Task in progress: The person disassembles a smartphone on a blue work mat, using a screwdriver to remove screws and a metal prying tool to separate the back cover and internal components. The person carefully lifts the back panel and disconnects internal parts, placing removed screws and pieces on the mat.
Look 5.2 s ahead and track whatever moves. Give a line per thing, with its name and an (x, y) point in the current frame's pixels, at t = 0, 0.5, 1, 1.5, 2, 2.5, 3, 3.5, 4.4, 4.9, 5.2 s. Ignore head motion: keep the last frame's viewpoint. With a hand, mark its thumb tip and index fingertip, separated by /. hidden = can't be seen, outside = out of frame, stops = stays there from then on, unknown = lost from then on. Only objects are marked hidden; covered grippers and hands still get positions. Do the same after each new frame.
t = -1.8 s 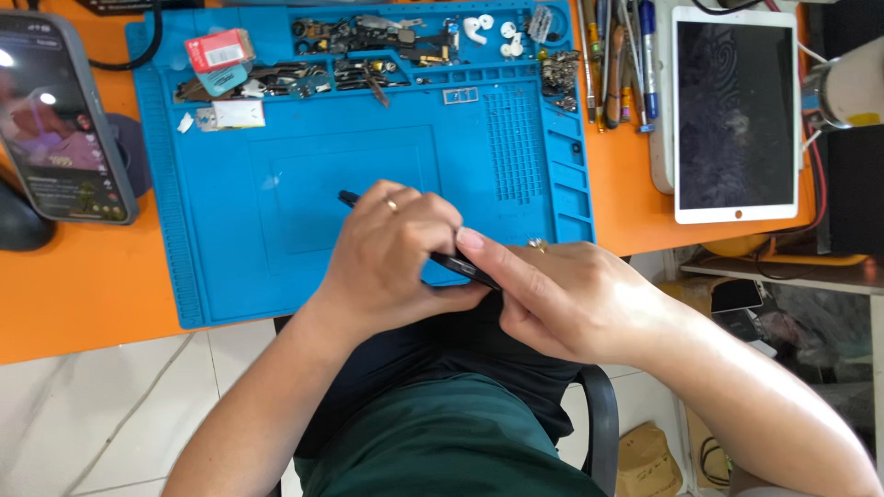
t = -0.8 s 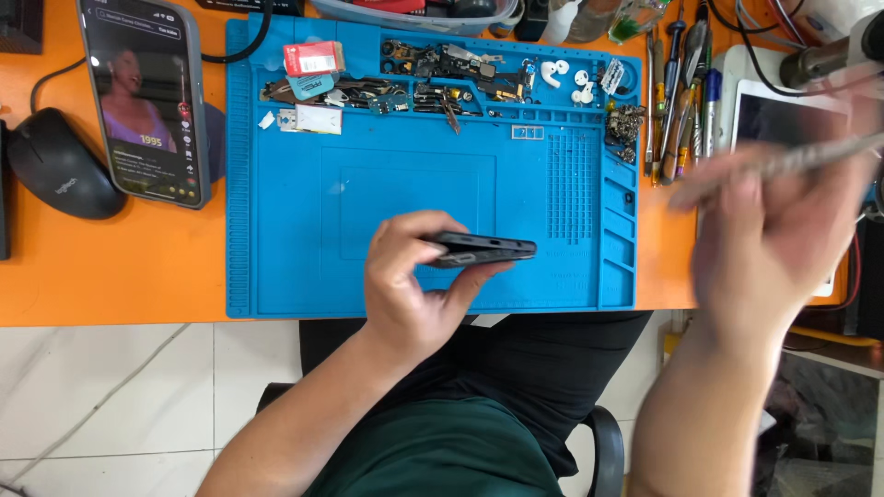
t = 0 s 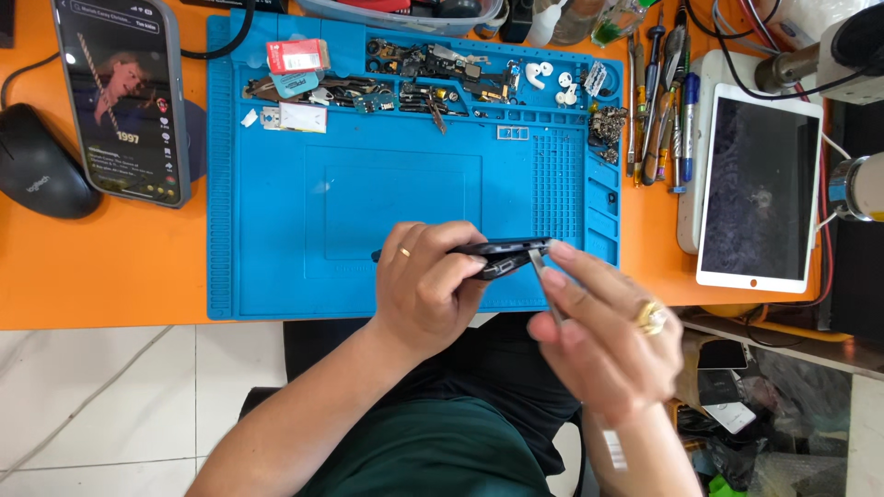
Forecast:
smartphone body with orange flex cable: (495, 266) (513, 280) (492, 308) (426, 260) (407, 341) (497, 316) (535, 400) (533, 377) (536, 399) (507, 417) (507, 420)
black phone back cover: (490, 247) (500, 258) (477, 273) (426, 230) (408, 281) (490, 273) (494, 347) (491, 339) (509, 351) (494, 337) (494, 336)
thin metal prying tool: (558, 312) (619, 331) (628, 301) (689, 142) (674, 169) stops
left hand: (496, 260)/(469, 264) (510, 272)/(497, 274) (464, 311)/(452, 311) (400, 265)/(385, 246) (390, 355)/(400, 299) (460, 327)/(460, 293) (510, 372)/(505, 404) (512, 392)/(493, 370) (513, 395)/(512, 380) (481, 393)/(499, 333) (478, 390)/(494, 334)
right hand: (533, 326)/(561, 331) (555, 287)/(577, 288) (557, 310)/(573, 284) (669, 167)/(696, 129) (584, 218)/(587, 205) (547, 278)/(533, 269) (549, 304)/(527, 293) (526, 300)/(545, 295) (586, 338)/(574, 306) (567, 365)/(565, 346) (566, 369)/(559, 348)

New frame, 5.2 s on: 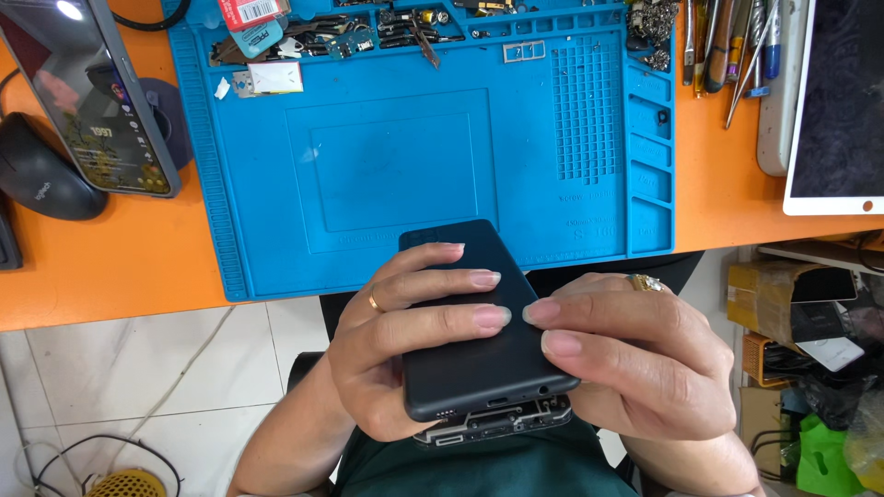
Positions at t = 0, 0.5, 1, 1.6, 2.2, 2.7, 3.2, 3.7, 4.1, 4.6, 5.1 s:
smartphone body with orange flex cable: (495, 422) (501, 435) (484, 414) (475, 407) (499, 359) (518, 321) (500, 298) (491, 287) (488, 286) (483, 287) (480, 275)
black phone back cover: (479, 323) (469, 332) (467, 318) (476, 313) (492, 297) (510, 283) (495, 261) (486, 251) (484, 250) (481, 252) (476, 242)
left hand: (465, 386)/(478, 322) (454, 413)/(473, 340) (446, 377)/(466, 308) (467, 358)/(481, 304) (474, 352)/(490, 326) (483, 335)/(492, 307) (464, 323)/(472, 280) (456, 313)/(467, 268) (451, 310)/(464, 269) (447, 309)/(461, 271) (442, 302)/(457, 258)
right hand: (570, 359)/(560, 334) (585, 356)/(555, 340) (564, 367)/(577, 383) (522, 414)/(530, 374) (543, 377)/(544, 335) (559, 331)/(601, 282) (541, 314)/(569, 269) (532, 296)/(560, 261) (531, 296)/(556, 262) (527, 300)/(549, 263) (517, 288)/(540, 258)

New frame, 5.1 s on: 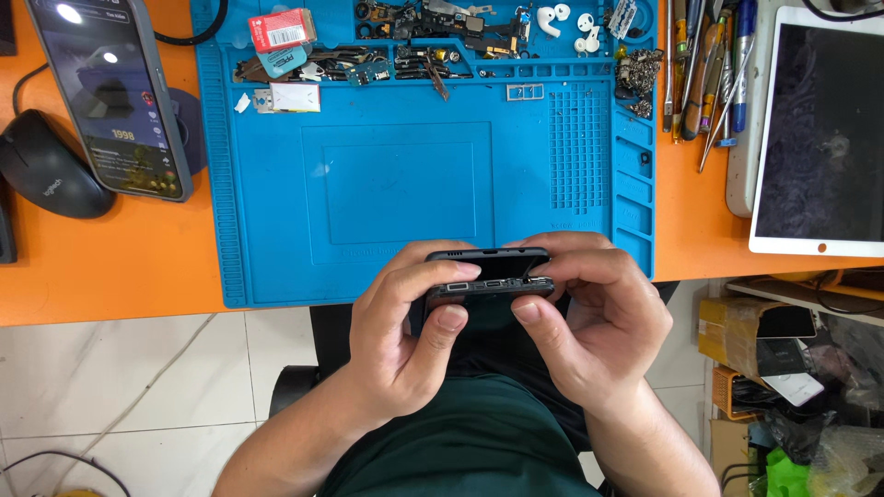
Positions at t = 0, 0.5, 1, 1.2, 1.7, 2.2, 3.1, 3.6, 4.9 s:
smartphone body with orange flex cable: (490, 289) (487, 289) (491, 306) (489, 286) (439, 288) (387, 228) (410, 232) (413, 229) (454, 201)
black phone back cover: (488, 258) (484, 258) (485, 273) (488, 243) (586, 177) (590, 195) (619, 204) (804, 162) (818, 161)
left hand: (456, 310)/(470, 272) (455, 307)/(467, 274) (461, 319)/(468, 298) (462, 292)/(470, 282) (402, 311)/(397, 324) (274, 236)/(321, 202) (403, 273)/(393, 214) (409, 275)/(396, 215) (446, 243)/(446, 175)
right hand: (524, 302)/(544, 276) (520, 303)/(540, 275) (520, 315)/(544, 285) (519, 306)/(533, 266) (641, 210)/(672, 171) (666, 214)/(661, 206) (673, 238)/(667, 239) (796, 206)/(790, 219) (723, 126)/(720, 105)

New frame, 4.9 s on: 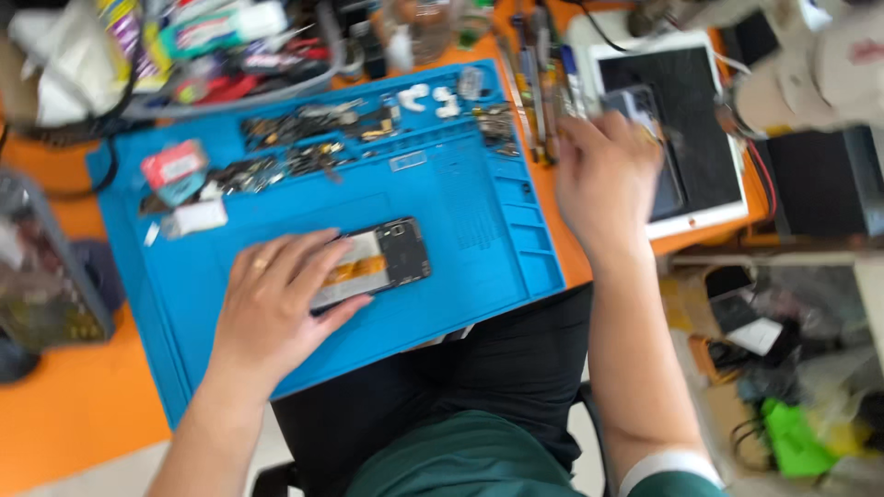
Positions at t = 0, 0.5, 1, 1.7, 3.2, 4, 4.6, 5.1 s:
smartphone body with orange flex cable: (362, 264) (364, 262) (354, 280) stops
left hand: (368, 302)/(347, 243) (374, 312)/(348, 230) (447, 369)/(455, 358) (496, 324)/(471, 336) (334, 366)/(330, 352) (321, 369)/(318, 354) stops
right hand: (569, 145)/(560, 129) (507, 88)/(533, 101) (591, 70)/(559, 74) (565, 170)/(558, 139) (551, 68)/(581, 69) (550, 66)/(569, 70) unknown

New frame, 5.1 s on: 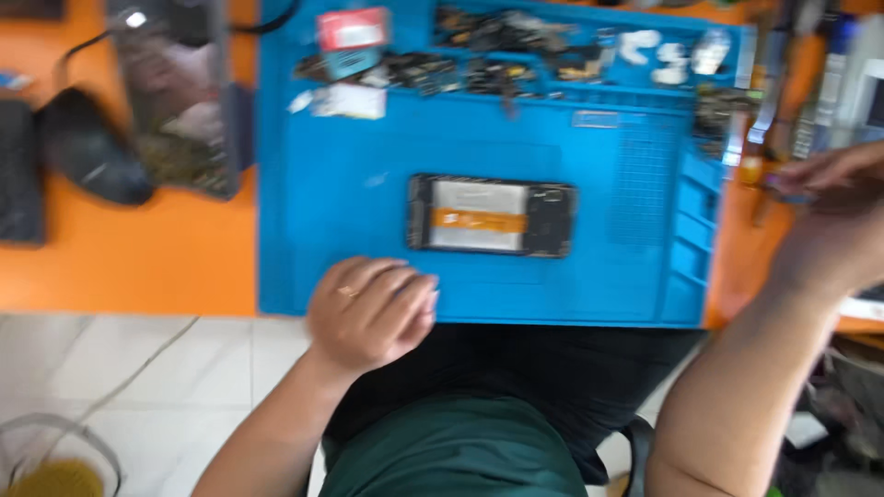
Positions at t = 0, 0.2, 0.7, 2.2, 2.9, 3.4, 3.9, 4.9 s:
smartphone body with orange flex cable: (490, 217) (490, 217) (490, 217) (490, 217) (513, 242) stops
yellow-green precision screwdriver: (815, 193) outside (770, 207) (678, 264) (688, 289) (623, 362) (613, 360) (676, 330)
left hand: (433, 293)/(430, 279) (434, 283)/(429, 272) (427, 286)/(420, 272) (485, 271)/(480, 219) (535, 293)/(551, 228) (600, 395)/(615, 375) (588, 381)/(599, 379) (562, 359)/(533, 333)
right hand: (836, 165)/(822, 198) outside/(863, 230) (756, 213)/(771, 194) (684, 240)/(660, 220) (699, 266)/(670, 259) (600, 366)/(579, 378) (589, 369)/(561, 379) (693, 326)/(627, 322)

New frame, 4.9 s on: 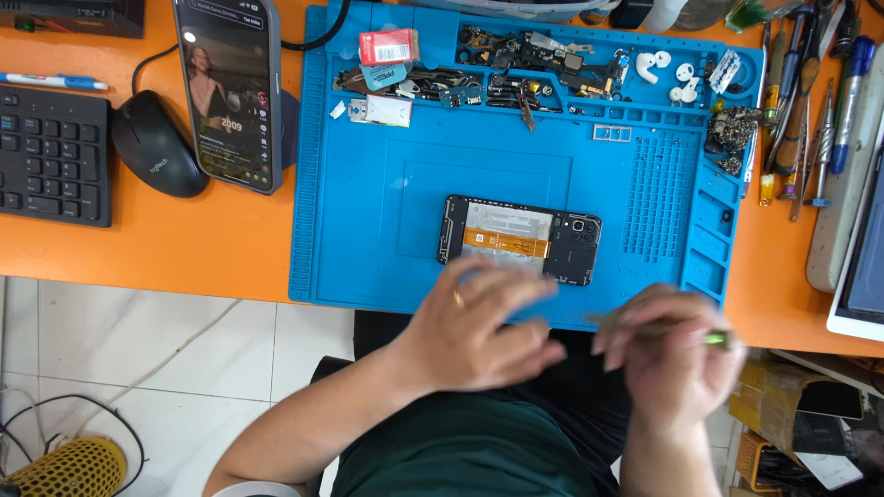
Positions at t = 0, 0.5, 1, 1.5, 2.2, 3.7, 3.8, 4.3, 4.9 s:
yellow-green precision screwdriver: (670, 330) (642, 283) (608, 288) hidden hidden hidden hidden hidden hidden
left hand: (561, 353)/(535, 328) (538, 283)/(533, 266) (533, 281)/(527, 284) (534, 302)/(530, 292) (534, 299)/(531, 282) (533, 298)/(532, 275) (536, 297)/(533, 273) (566, 274)/(558, 248) (558, 269)/(552, 259)
right hand: (685, 324)/(626, 322) (614, 268)/(611, 263) (577, 266)/(579, 267) (560, 252)/(615, 282) (598, 260)/(595, 266) (581, 274)/(552, 245) (581, 285)/(552, 261) (579, 292)/(572, 256) (595, 294)/(590, 287)

